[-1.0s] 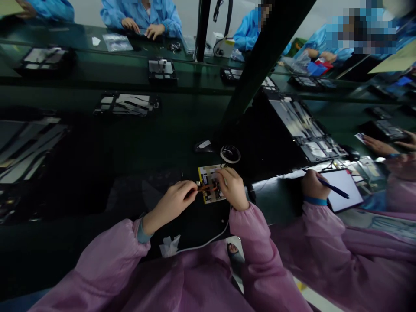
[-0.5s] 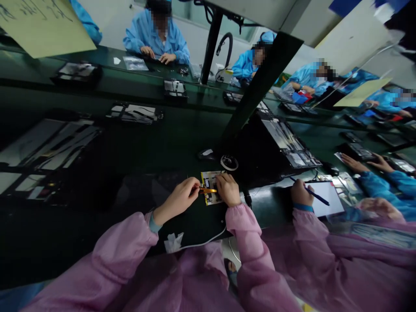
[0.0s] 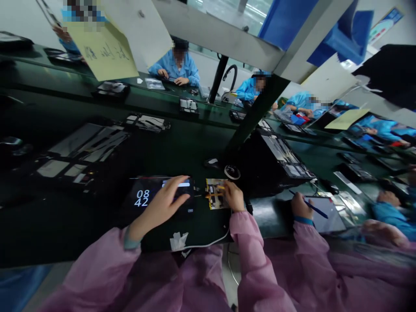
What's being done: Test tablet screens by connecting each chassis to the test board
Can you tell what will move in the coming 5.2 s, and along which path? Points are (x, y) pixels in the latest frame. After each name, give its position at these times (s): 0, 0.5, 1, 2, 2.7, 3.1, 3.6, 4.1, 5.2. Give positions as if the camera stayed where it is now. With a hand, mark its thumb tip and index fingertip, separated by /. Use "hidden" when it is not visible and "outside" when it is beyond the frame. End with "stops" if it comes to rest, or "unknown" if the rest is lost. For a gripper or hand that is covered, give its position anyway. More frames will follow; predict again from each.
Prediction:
clear protective film: hidden hidden hidden (152, 190) (208, 190) (179, 194) hidden hidden hidden
left hand: (185, 194)/(187, 178) (123, 186)/(126, 178) (122, 185)/(128, 175) (117, 187)/(123, 174) (128, 191)/(128, 176) (123, 189)/(128, 177) (127, 189)/(131, 180) (125, 190)/(124, 180) (125, 187)/(126, 180)
right hand: (229, 187)/(223, 181) (164, 214)/(163, 203) (182, 203)/(177, 193) (137, 167)/(129, 166) (225, 175)/(228, 173) (198, 172)/(202, 162) (167, 219)/(159, 213) (194, 225)/(192, 212) (165, 222)/(160, 209)

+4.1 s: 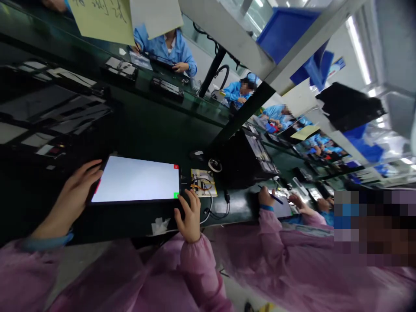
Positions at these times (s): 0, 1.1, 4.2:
white test cable: (207, 217) (207, 217) (192, 220)
right hand: (177, 210)/(177, 197) (149, 205)/(145, 192) (204, 201)/(197, 197)

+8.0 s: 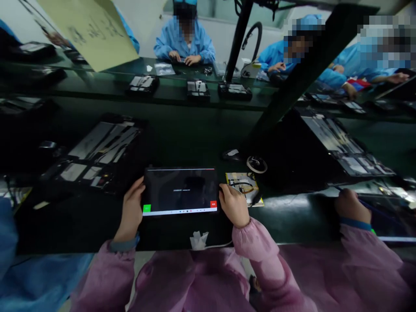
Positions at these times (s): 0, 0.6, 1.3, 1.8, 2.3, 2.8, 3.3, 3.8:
left hand: (143, 187)/(145, 180) (148, 200)/(147, 175) (150, 205)/(147, 174) (142, 184)/(145, 179) unknown
right hand: (222, 190)/(219, 187) (224, 189)/(220, 183) (225, 189)/(221, 183) (221, 194)/(217, 193) (205, 221)/(198, 209) (225, 221)/(220, 208) unknown

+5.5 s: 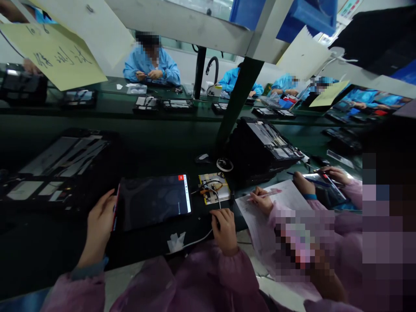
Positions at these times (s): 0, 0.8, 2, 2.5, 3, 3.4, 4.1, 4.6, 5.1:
black tablet screen chassis: hidden (153, 198) (153, 198) (153, 198) (153, 198) (153, 198) (153, 198) (151, 199) (134, 191)
right hand: (215, 217)/(209, 214) (212, 190)/(208, 191) (217, 193)/(209, 191) (212, 198)/(209, 201) (220, 187)/(213, 190) (206, 186)/(206, 187) (209, 184)/(208, 181) (185, 182)/(186, 176) (200, 188)/(190, 183)

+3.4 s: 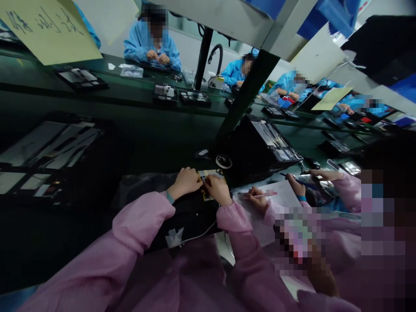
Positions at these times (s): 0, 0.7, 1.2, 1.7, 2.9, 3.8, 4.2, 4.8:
black tablet screen chassis: (151, 187) (151, 187) (150, 195) (136, 189) (152, 128) (135, 113) (68, 115) (68, 115)
stack of black tablet chassis: (51, 162) (51, 162) (51, 162) (51, 162) (51, 162) (67, 158) (71, 160) (58, 189)
black tablet screen chassis: (46, 153) (46, 153) (46, 153) (46, 153) (46, 153) (46, 153) (50, 151) (48, 179)
left hand: (201, 180)/(196, 184) (194, 173)/(193, 176) (117, 200)/(119, 191) (91, 211)/(99, 204) (148, 155)/(144, 143) (151, 154)/(148, 145) (105, 203)/(113, 204) outside/(13, 201)
right hand: (205, 183)/(205, 183) (209, 181)/(208, 178) (185, 178)/(185, 172) (201, 186)/(192, 180) (170, 144)/(176, 138) (139, 119)/(149, 113) (115, 117)/(116, 125) (131, 155)/(134, 156)

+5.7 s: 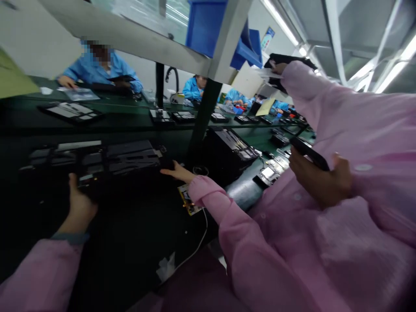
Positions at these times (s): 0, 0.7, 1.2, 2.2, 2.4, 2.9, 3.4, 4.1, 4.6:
stack of black tablet chassis: (101, 168) (135, 161) (134, 162) stops
black tablet screen chassis: (101, 159) (120, 154) (46, 220) (114, 236) (113, 237) (122, 238) (135, 225) (141, 223) (131, 232)
left hand: (72, 173)/(90, 166) (108, 172)/(85, 155) (46, 260)/outside (131, 257)/(127, 232) (142, 252)/(140, 227) (77, 301)/(62, 279) (102, 269)/(91, 258) (82, 269)/(100, 256) (48, 234)/(32, 251)
right hand: (159, 171)/(167, 159) (168, 164)/(169, 156) unknown

